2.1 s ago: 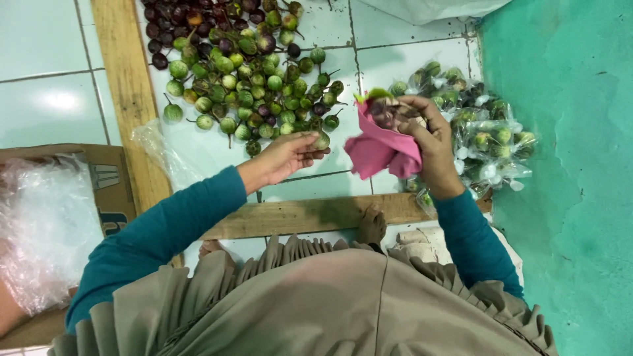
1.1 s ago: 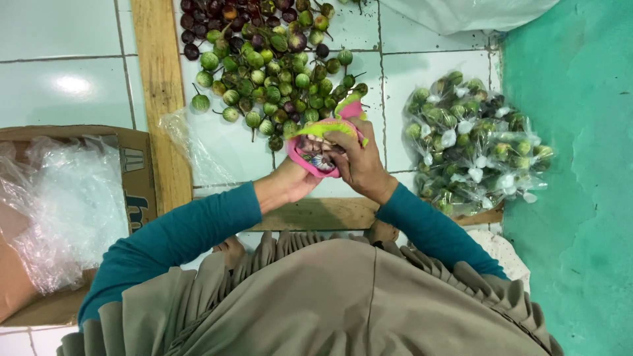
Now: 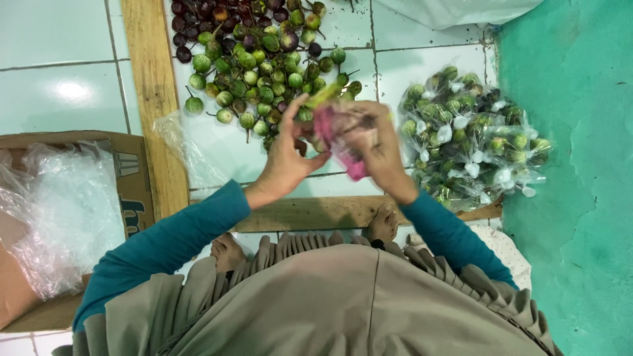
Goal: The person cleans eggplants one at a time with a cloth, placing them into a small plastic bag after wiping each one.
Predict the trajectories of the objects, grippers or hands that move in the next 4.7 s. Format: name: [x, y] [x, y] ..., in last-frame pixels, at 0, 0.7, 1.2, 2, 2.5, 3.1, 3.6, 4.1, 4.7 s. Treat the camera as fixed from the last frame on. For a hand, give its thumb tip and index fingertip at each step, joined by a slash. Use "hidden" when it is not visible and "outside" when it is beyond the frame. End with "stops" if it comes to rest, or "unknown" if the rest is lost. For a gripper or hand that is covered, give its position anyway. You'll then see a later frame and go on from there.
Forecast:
pink patterned cloth: [341, 136] [333, 141] [343, 145] [333, 154] [339, 148] [355, 175] [342, 207] stops
small round green eggplant: [318, 144] [325, 150] [329, 155] hidden hidden [306, 172] [280, 199] stops
left hand: [328, 154]/[303, 98] [341, 163]/[322, 101] [339, 166]/[320, 98] [342, 169]/[317, 98] [343, 174]/[323, 102] [308, 185]/[295, 125] [281, 211]/[269, 167] [214, 206]/[219, 186] [203, 189]/[204, 187]
right hand: [349, 131]/[356, 105] [316, 159]/[329, 128] [340, 144]/[347, 119] [325, 156]/[337, 137] [321, 166]/[336, 137] [344, 172]/[348, 166] [287, 193]/[277, 189] [284, 195]/[290, 191] [290, 194]/[294, 192]

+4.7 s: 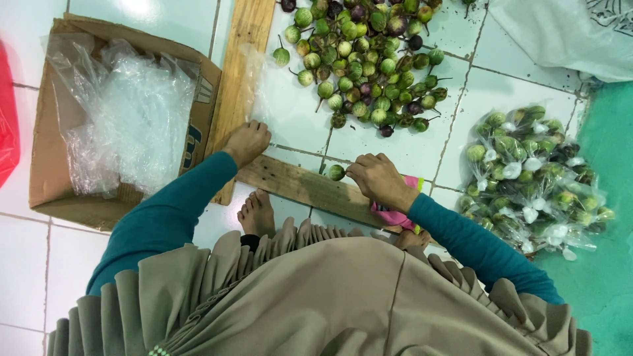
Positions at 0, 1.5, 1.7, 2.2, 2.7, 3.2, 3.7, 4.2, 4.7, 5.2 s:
pink patterned cloth: [398, 205] [398, 205] [398, 205] [398, 205] [398, 195] [412, 195] [448, 186] [486, 146] [527, 127] [507, 129]
small clear plastic bag: [259, 89] [351, 160] [354, 153] [306, 121] [263, 89] stops
small round green eggplant: [336, 173] [360, 159] [356, 154] [321, 130] [311, 120] [301, 109] stops
dark green striped eggplant: hidden hidden hidden hidden hidden hidden [416, 115] [418, 127] [422, 142] [419, 140]
left hand: [258, 139]/[259, 139] [345, 149]/[348, 149] [341, 144]/[342, 143] [290, 108]/[294, 103] [356, 74]/[369, 65] [381, 119]/[382, 112] [410, 126]/[414, 106] [428, 161]/[426, 158] [421, 142]/[421, 140] [424, 148]/[424, 133]
right hand: [349, 174]/[351, 174] [370, 162]/[359, 152] [376, 162]/[365, 141] [414, 141]/[409, 129] [388, 211]/[385, 179] [412, 218]/[403, 181] [438, 206]/[434, 171] [437, 155]/[449, 144] [522, 124]/[501, 122] [478, 114]/[479, 121]

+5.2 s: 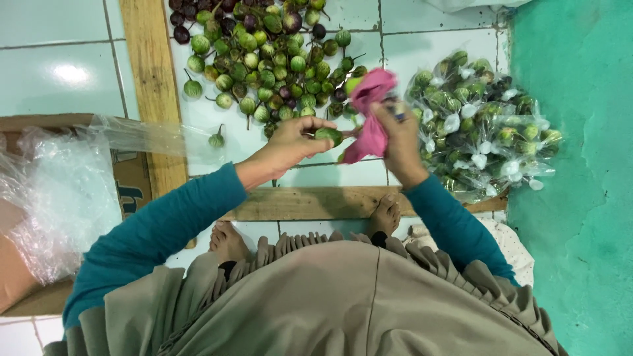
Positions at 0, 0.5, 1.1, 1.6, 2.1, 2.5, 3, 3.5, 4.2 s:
pink patterned cloth: [369, 114] [329, 139] [328, 140] [341, 142] [371, 126] [329, 143] [363, 132] [342, 166] [335, 188]
dark green striped eggplant: [328, 136] hidden hidden hidden [338, 153] [332, 144] [326, 132] [319, 162] [267, 151]
left hand: [334, 144]/[333, 127] [338, 157]/[327, 109] [342, 165]/[329, 84] [337, 163]/[316, 86] [327, 167]/[322, 102] [325, 166]/[333, 134] [318, 132]/[326, 129] [313, 155]/[315, 157] [241, 146]/[255, 149]
right hand: [363, 98]/[369, 103] [336, 147]/[333, 127] [324, 154]/[331, 132] [331, 157]/[340, 127] [375, 118]/[375, 118] [334, 165]/[335, 141] [353, 156]/[366, 124] [331, 172]/[340, 156] [244, 157]/[242, 154]

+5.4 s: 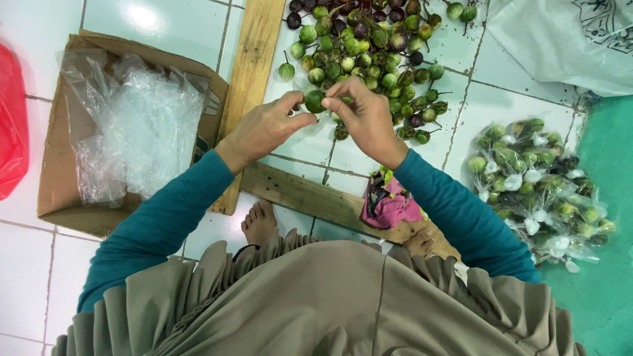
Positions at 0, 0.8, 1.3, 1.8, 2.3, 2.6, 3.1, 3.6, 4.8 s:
pink patterned cloth: [390, 201] [390, 201] [390, 201] [403, 202] [407, 202] [406, 180] [419, 157] [422, 141] [443, 153]
small clear plastic bag: [309, 117] [280, 114] [251, 109] stops
dark green striped eggplant: [315, 101] [290, 126] [284, 126] [278, 126] stops
pale green round eggplant: hidden hidden hidden hidden hidden [414, 96] hidden hidden [409, 158]
left hand: [302, 117]/[312, 119] [257, 125]/[251, 121] [324, 93]/[329, 80] [381, 122]/[390, 118] [379, 115]/[387, 113] [408, 107]/[420, 87] [400, 165]/[409, 154] [393, 148]/[399, 152] [406, 148]/[412, 147]
right hand: [324, 98]/[329, 92] [370, 122]/[362, 115] [377, 222]/[376, 195] [391, 216]/[383, 199] [399, 214]/[392, 197] [407, 191]/[399, 171] [398, 179]/[408, 145] [410, 173]/[425, 131] [494, 147]/[483, 120]

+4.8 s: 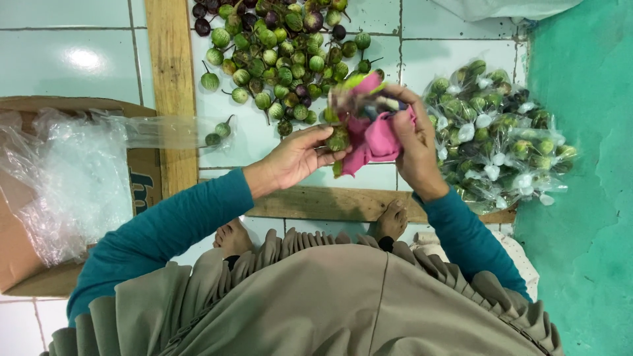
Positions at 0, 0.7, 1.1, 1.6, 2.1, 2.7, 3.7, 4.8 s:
pink patterned cloth: [370, 127] [389, 118] [353, 148] [339, 144] [372, 181] [362, 191] stops
small clear plastic bag: [173, 133] [173, 133] [173, 133] [173, 133] [173, 133] [173, 133] [178, 139] [207, 162]
pale green round eggplant: [337, 140] [338, 139] [336, 149] [332, 154] [328, 159] [284, 161] [122, 123] [188, 137]
left hand: [330, 131]/[339, 128] [335, 140]/[333, 127] [344, 154]/[331, 137] [342, 162]/[332, 131] [327, 172]/[322, 129] [286, 161]/[282, 150] [171, 133]/[170, 133] [205, 146]/[192, 146]
right hand: [395, 112]/[385, 86] [419, 94]/[413, 90] [356, 136]/[357, 135] [334, 159]/[335, 136] [356, 164]/[361, 158] [290, 160]/[286, 148] [114, 116]/[130, 108] [182, 116]/[197, 115]

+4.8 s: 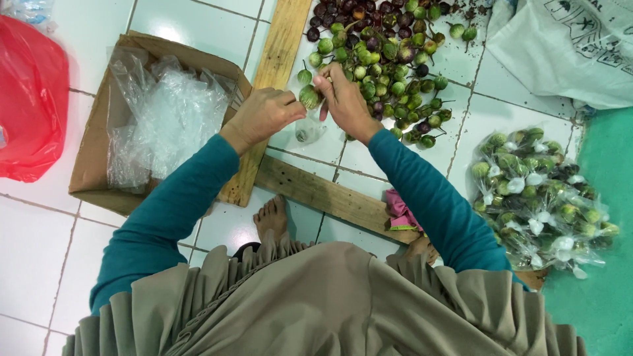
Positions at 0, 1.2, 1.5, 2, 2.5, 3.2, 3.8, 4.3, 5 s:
small clear plastic bag: [307, 127] [313, 125] [318, 119] [313, 132] [312, 118] [363, 85] [374, 97] [403, 155] [334, 133]
pale green round eggplant: [310, 97] [317, 122] [317, 120] [309, 136] [316, 133] [365, 134] [378, 172] [359, 237] [309, 227]
left hand: [304, 116]/[295, 112] [313, 110]/[300, 109] [309, 107]/[297, 106] [315, 117]/[307, 114] [298, 111]/[282, 78] [384, 109]/[381, 98] [405, 152]/[412, 154] [407, 216]/[416, 203] [362, 194]/[378, 179]
right hand: [317, 77]/[321, 83] [315, 106]/[319, 102] [326, 115]/[329, 108] [330, 131]/[333, 127] [321, 117]/[322, 115] [350, 62]/[357, 57] [433, 155]/[432, 64] [539, 135]/[545, 134] [388, 136]/[368, 142]

